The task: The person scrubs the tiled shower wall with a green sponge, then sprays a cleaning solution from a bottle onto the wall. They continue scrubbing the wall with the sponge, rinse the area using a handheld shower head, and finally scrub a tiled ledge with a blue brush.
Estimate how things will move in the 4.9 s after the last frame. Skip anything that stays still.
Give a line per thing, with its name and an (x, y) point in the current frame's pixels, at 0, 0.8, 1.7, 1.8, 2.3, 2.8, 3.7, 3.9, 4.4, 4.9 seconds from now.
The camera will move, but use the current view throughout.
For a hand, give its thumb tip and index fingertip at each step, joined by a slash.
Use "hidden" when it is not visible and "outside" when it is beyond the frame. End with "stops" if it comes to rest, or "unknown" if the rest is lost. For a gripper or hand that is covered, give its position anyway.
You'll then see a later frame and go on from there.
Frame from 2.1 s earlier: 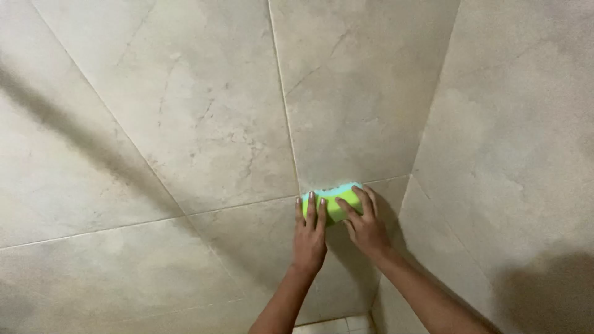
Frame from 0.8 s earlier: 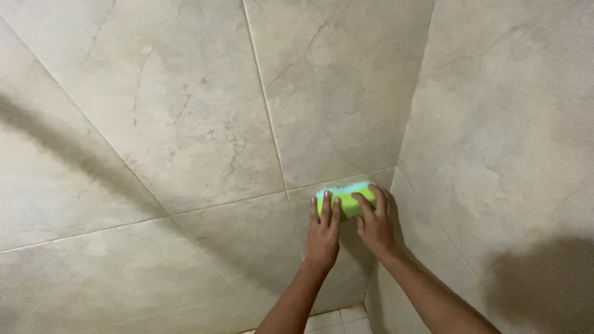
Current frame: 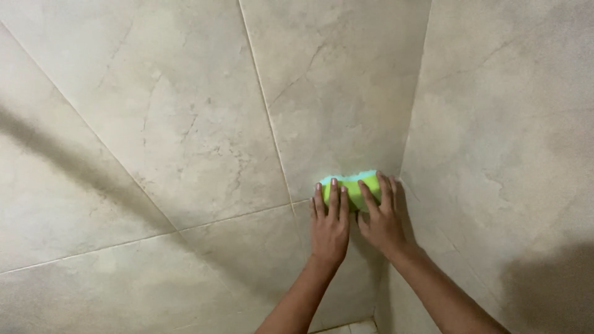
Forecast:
green sponge: (350, 191) (332, 193) (303, 224) (297, 227) (286, 224) (338, 239) (470, 328) outside outside outside
left hand: (346, 212)/(341, 188) (321, 217)/(328, 193) (295, 244)/(293, 216) (288, 247)/(285, 219) (285, 247)/(275, 218) (331, 253)/(323, 223) outside/(462, 308) outside/(504, 323) outside/(522, 332) outside/(571, 332)
right hand: (360, 214)/(360, 182) (344, 210)/(341, 187) (319, 240)/(309, 215) (313, 242)/(301, 217) (303, 241)/(291, 215) (347, 258)/(350, 231) outside outside outside outside

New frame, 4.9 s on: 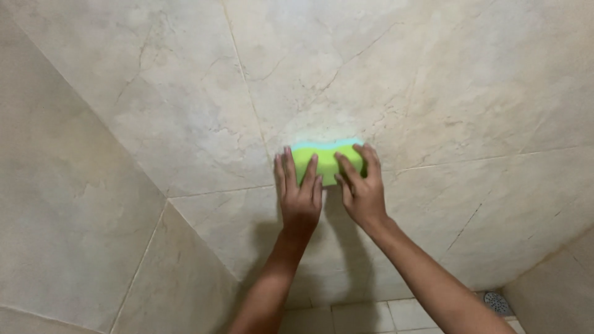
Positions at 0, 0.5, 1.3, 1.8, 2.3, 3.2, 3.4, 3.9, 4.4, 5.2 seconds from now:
green sponge: (327, 161) (333, 181) (345, 177) (350, 194) (356, 172) (377, 144) (374, 162) (360, 204) (370, 222) outside
left hand: (319, 176)/(316, 156) (331, 203)/(322, 177) (339, 202)/(338, 173) (326, 216)/(344, 194) (334, 198)/(349, 171) (374, 172)/(372, 139) (368, 186)/(367, 158) (365, 226)/(357, 197) (368, 240)/(370, 213) outside
right hand: (339, 175)/(337, 154) (339, 199)/(334, 176) (361, 194)/(344, 176) (361, 210)/(350, 192) (370, 192)/(358, 171) (390, 169)/(385, 133) (381, 182)/(377, 154) (370, 226)/(367, 196) (374, 242)/(378, 218) outside

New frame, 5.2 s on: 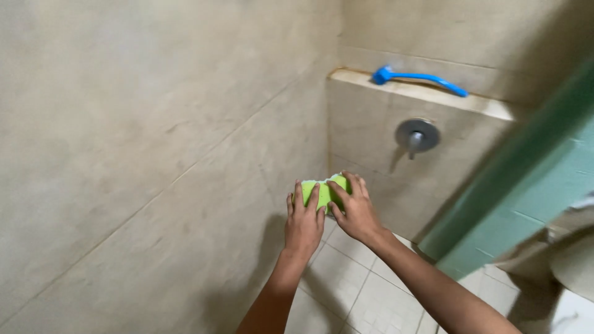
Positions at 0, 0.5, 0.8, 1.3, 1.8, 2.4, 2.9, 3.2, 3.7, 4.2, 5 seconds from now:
green sponge: (325, 192) (417, 198) (470, 205) (562, 219) outside outside outside outside outside outside outside
left hand: (323, 210)/(317, 186) (427, 221)/(429, 187) (479, 225)/(484, 192) (557, 232)/(578, 198) outside outside outside outside outside outside outside
right hand: (331, 205)/(329, 182) (439, 216)/(443, 188) (499, 230)/(506, 195) (590, 240)/outside outside outside outside outside outside outside outside

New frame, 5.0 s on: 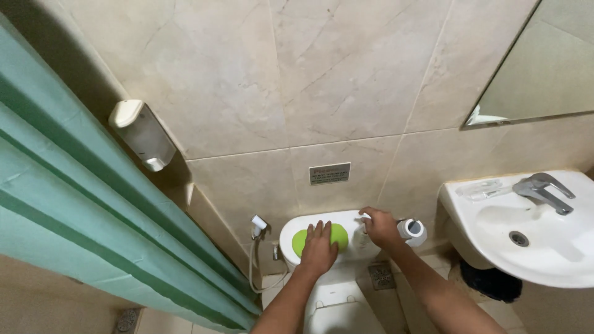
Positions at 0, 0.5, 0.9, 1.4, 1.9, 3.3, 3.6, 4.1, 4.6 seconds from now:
green sponge: (320, 239) (313, 257) (313, 257) (313, 257) (313, 257) hidden hidden hidden hidden
clear spray bottle with white trigger: (365, 232) (352, 234) (363, 235) (368, 241) (359, 268) outside outside outside outside
left hand: (336, 245)/(327, 221) (357, 255)/(342, 225) (369, 257)/(363, 236) (378, 255)/(380, 243) (377, 289)/(376, 274) outside outside outside outside
right hand: (365, 219)/(361, 212) (358, 220)/(355, 212) (364, 217)/(364, 209) (370, 208)/(365, 201) (355, 233)/(352, 232) outside outside outside outside

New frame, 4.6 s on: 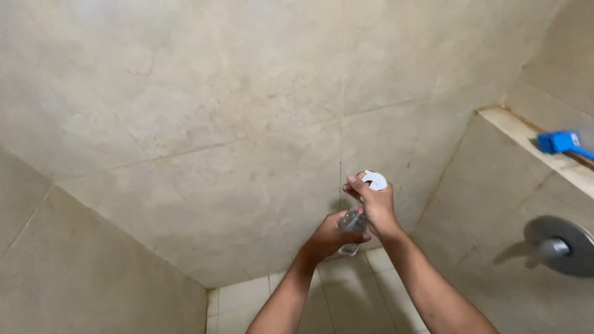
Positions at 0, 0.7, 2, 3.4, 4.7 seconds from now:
clear spray bottle with white trigger: (355, 221) (283, 196) (365, 177) (404, 189) (441, 189)
left hand: (367, 237)/(367, 224) (295, 208)/(296, 195) (371, 194)/(375, 187) (410, 206)/(412, 198) (447, 205)/(449, 197)
right hand: (353, 177)/(355, 181) (265, 162)/(272, 170) (363, 146)/(359, 141) (401, 157)/(405, 165) (447, 154)/(448, 164)

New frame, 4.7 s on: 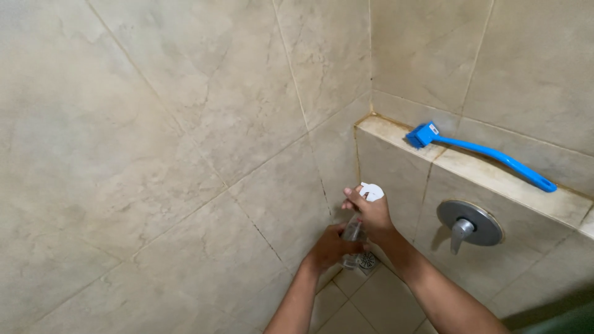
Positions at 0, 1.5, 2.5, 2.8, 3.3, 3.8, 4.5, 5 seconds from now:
clear spray bottle with white trigger: (356, 230) (330, 236) (232, 316) outside outside outside outside outside
left hand: (366, 249)/(366, 237) (342, 253)/(343, 237) (248, 322)/(243, 305) outside/(220, 328) outside outside outside outside
right hand: (348, 191)/(353, 200) (315, 200)/(321, 207) (193, 292)/(208, 290) (154, 315)/(162, 315) (130, 319)/(139, 322) outside outside outside

